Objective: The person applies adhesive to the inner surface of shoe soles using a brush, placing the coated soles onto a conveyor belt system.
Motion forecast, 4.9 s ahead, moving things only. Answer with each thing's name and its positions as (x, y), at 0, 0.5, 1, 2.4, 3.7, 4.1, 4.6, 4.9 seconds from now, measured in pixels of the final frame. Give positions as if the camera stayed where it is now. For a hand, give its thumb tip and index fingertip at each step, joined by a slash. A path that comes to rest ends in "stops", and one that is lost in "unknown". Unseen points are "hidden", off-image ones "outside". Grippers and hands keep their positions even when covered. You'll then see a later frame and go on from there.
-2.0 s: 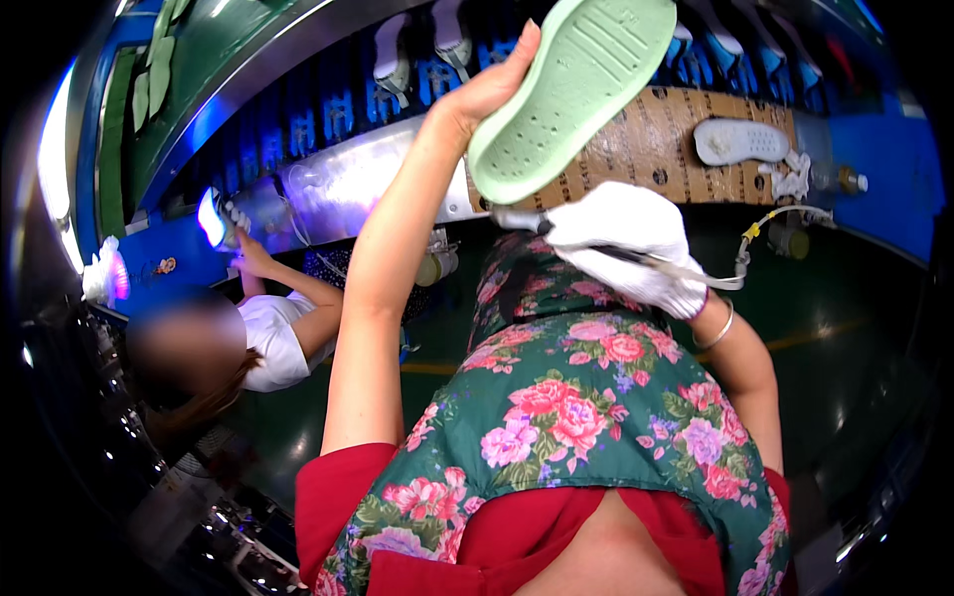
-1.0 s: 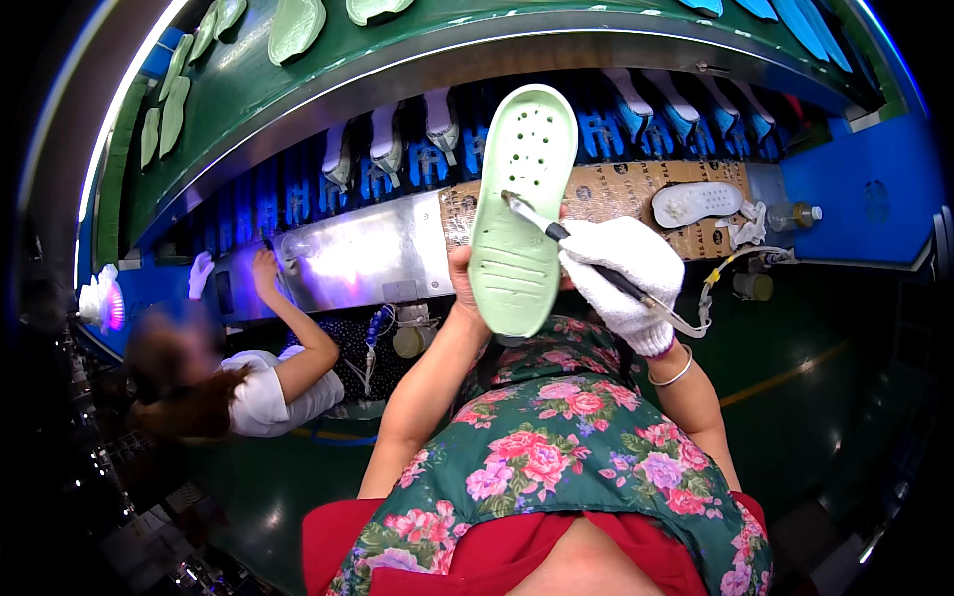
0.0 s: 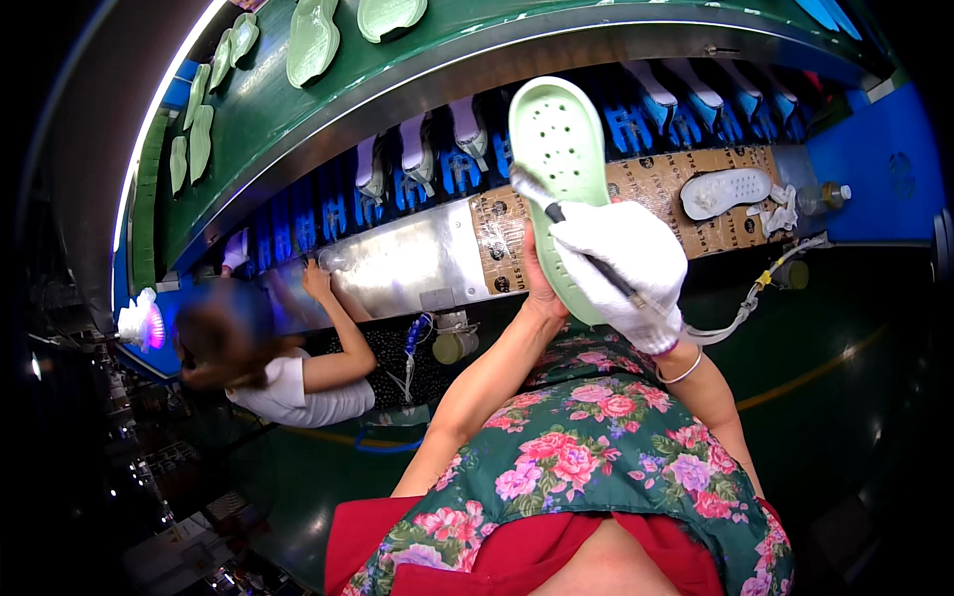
light green shoe sole: (563, 194) (523, 173) (500, 147) (516, 162) (259, 139) (261, 92) stops
light green shoe sole: (200, 143) (200, 143) (200, 143) (200, 143) (200, 143) (200, 143) (208, 163) (194, 173)
glue brush with feed tube: (569, 231) (573, 216) (532, 267) (517, 285) (545, 242) (561, 251) (598, 246) (592, 248)
left hand: (519, 221)/(585, 199) (461, 200)/(547, 150) (437, 183)/(539, 137) (408, 160)/(517, 138) (207, 210)/(253, 128) (256, 143)/(270, 128) (216, 183)/(194, 175) (213, 183)/(206, 179)
right hand: (584, 244)/(581, 229) (568, 241)/(567, 221) (538, 281)/(530, 268) (528, 316)/(507, 306) (560, 250)/(557, 233) (568, 255)/(569, 240) (603, 247)/(605, 235) (598, 248)/(598, 236)

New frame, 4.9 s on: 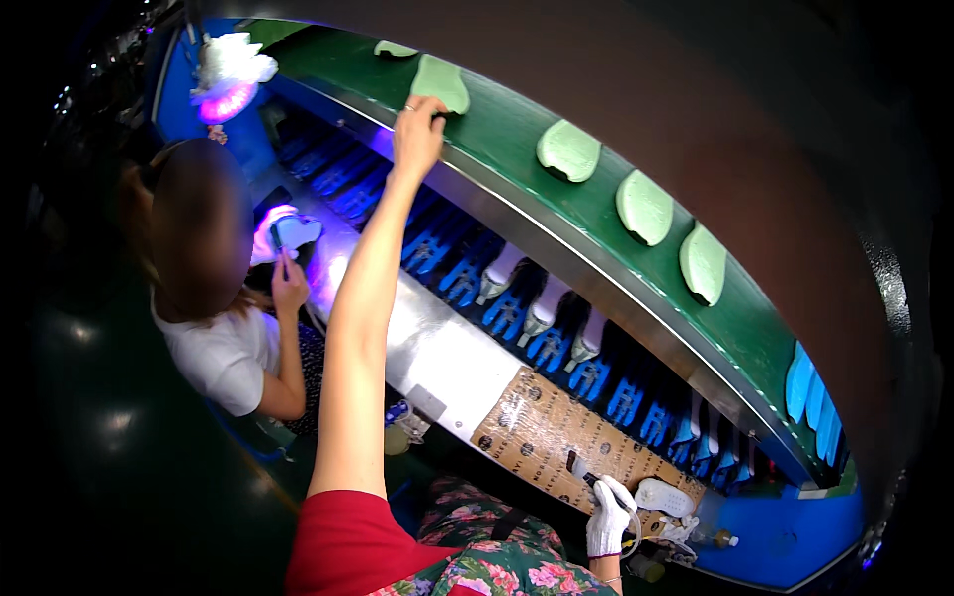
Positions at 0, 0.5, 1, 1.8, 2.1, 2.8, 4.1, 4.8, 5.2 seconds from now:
light green shoe sole: (438, 83) (440, 338) (549, 514) (620, 493) (604, 493) (580, 439) (615, 403) (667, 374) (602, 301)
glue brush with feed tube: (595, 483) (617, 471) (628, 501) (687, 480) (640, 503) (631, 482) (607, 504) (645, 490) (680, 446)
left hand: (439, 118)/(442, 107) (335, 336)/(294, 305) (569, 445)/(587, 455) (587, 460)/(646, 480) (590, 461)/(617, 471) (570, 407)/(601, 414) (601, 359)/(649, 414) (682, 335)/(705, 389) (607, 303)/(647, 310)
right hand: (599, 486)/(605, 479) (623, 476)/(627, 467) (632, 514)/(638, 505) (675, 496)/(691, 483) (635, 516)/(644, 510) (617, 500)/(629, 490) (594, 518)/(603, 514) (648, 494)/(652, 481) (693, 456)/(691, 438)

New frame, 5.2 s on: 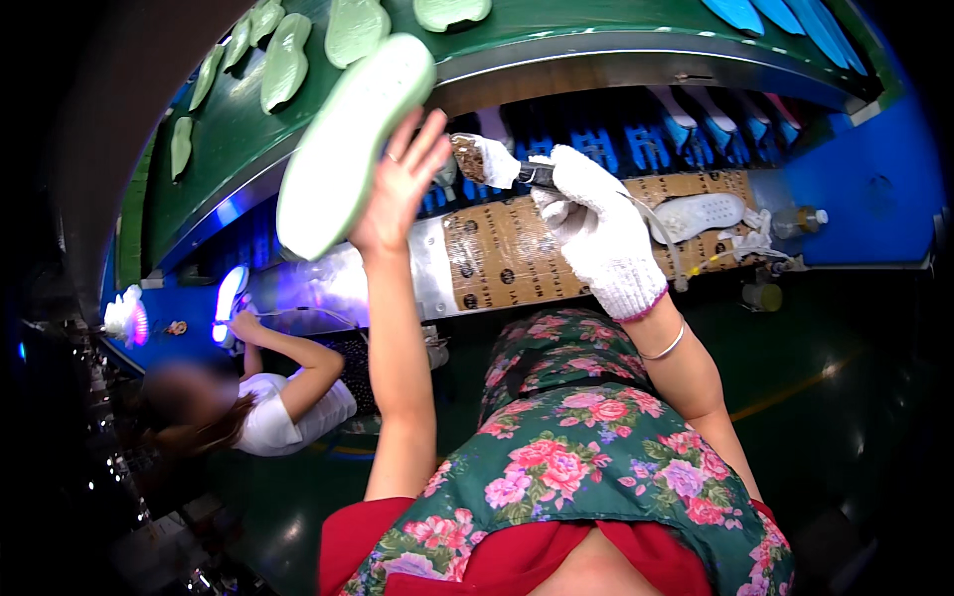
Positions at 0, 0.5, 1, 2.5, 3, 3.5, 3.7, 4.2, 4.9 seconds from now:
light green shoe sole: (355, 145) (494, 253) (535, 251) (497, 213) (467, 197) (470, 187) (477, 190) (502, 184) (494, 194)
glue brush with feed tube: (540, 174) (524, 229) (565, 230) (525, 252) (487, 305) (499, 282) (486, 317) (511, 289) (518, 253)
left hand: (320, 159)/(388, 106) (421, 264)/(488, 225) (469, 260)/(550, 233) (437, 234)/(508, 188) (407, 213)/(485, 163) (407, 197)/(494, 159) (409, 182)/(503, 162) (426, 161)/(520, 156) (435, 192)/(489, 175)
right hand: (567, 171)/(552, 152) (552, 230)/(539, 209) (575, 250)/(576, 222) (531, 278)/(527, 264) (499, 316)/(489, 305) (506, 308)/(496, 295) (502, 331)/(492, 320) (523, 313)/(514, 301) (526, 265)/(522, 252)

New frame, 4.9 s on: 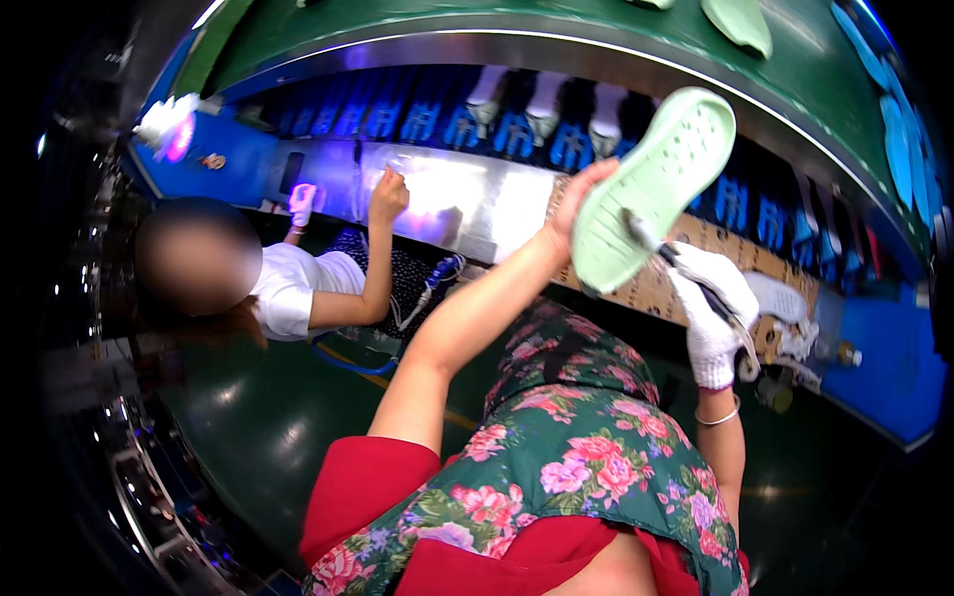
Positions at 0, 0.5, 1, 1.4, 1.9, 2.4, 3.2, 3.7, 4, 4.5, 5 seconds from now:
light green shoe sole: (653, 189) (533, 168) outside outside outside outside stops
light green shoe sole: outside outside outside outside outside outside (313, 90) (609, 332) (654, 337) (603, 305) (530, 245)
glue brush with feed tube: (675, 261) (694, 261) (652, 277) (667, 283) (679, 290) (677, 289) (689, 267) (734, 279) (717, 295) (696, 313) (740, 316)
left hand: (606, 156)/(659, 170) (448, 206)/(569, 177) (404, 30)/(469, 4) outside outside (337, 5)/outside (305, 146)/(282, 157) (574, 220)/(590, 215) (635, 283)/(667, 287) (588, 280)/(621, 290) (530, 226)/(538, 238)
right hand: (674, 275)/(681, 262) (703, 281)/(708, 262) (660, 284)/(663, 271) (674, 286)/(678, 275) (679, 288)/(683, 279) (689, 293)/(693, 286) (699, 270)/(701, 258) (751, 294)/(750, 271) (735, 311)/(736, 285) (709, 322)/(707, 309) (745, 326)/(742, 318)

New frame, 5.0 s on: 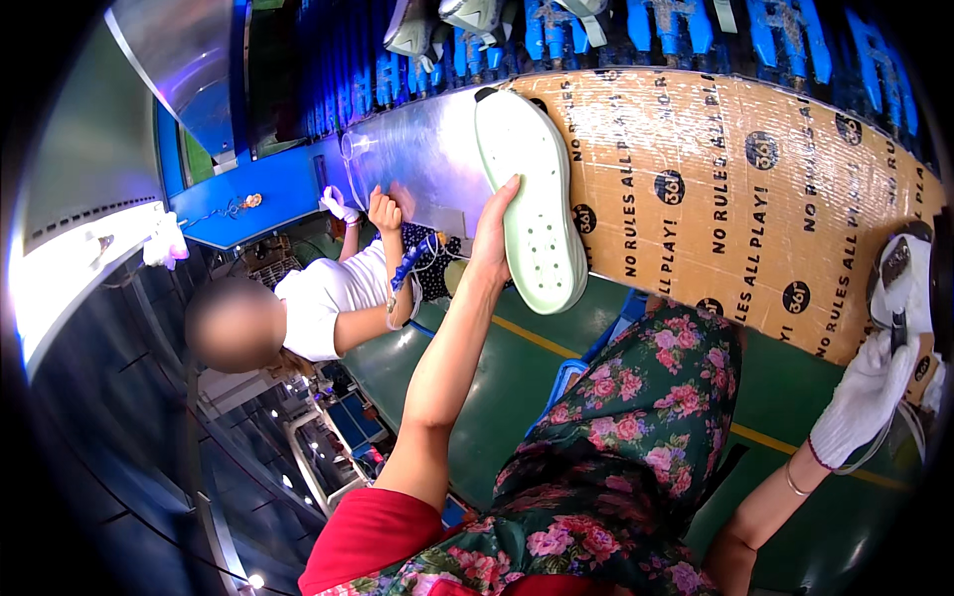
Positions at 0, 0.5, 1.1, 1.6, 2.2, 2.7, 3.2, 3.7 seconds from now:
light green shoe sole: (529, 201) (515, 206) (517, 206) (530, 197) (536, 189) (524, 178) (551, 178) (572, 177)
glue brush with feed tube: (899, 325) (911, 357) (909, 367) (905, 340) (907, 317) (906, 318) (912, 316) (919, 309)
left hand: (513, 176)/(549, 181) (503, 184)/(540, 195) (508, 188)/(540, 198) (527, 183)/(544, 184) (527, 181)/(545, 175) (504, 149)/(539, 156) (537, 155)/(562, 152) (563, 160)/(577, 144)
right hand: (901, 354)/(901, 327) (905, 400)/(914, 367) (901, 412)/(913, 379) (898, 374)/(908, 347) (904, 347)/(912, 321) (901, 341)/(912, 319) (911, 341)/(920, 309) (927, 345)/(926, 303)

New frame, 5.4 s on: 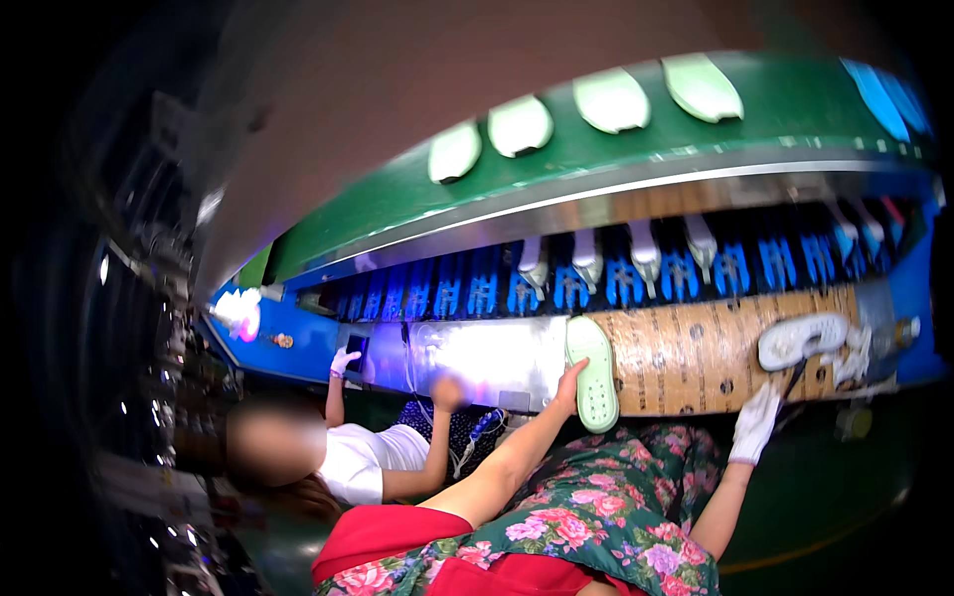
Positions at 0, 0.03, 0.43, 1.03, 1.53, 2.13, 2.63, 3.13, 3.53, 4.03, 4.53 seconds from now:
light green shoe sole: (592, 372) (593, 374) (608, 368) (656, 387) (747, 377) (737, 387) (730, 390) (729, 393) (730, 395) (726, 397) (735, 393)
left hand: (586, 359)/(591, 358) (588, 360)/(592, 358) (609, 368)/(607, 361) (662, 396)/(645, 375) (686, 415)/(673, 393) (659, 413)/(629, 382) (651, 432)/(630, 398) (633, 426)/(620, 386) (631, 435)/(622, 398) stops
right hand: (781, 392)/(774, 379) (778, 396)/(770, 384) (697, 402)/(693, 406) (674, 428)/(670, 418) (741, 418)/(738, 405) (737, 425)/(734, 415) stops

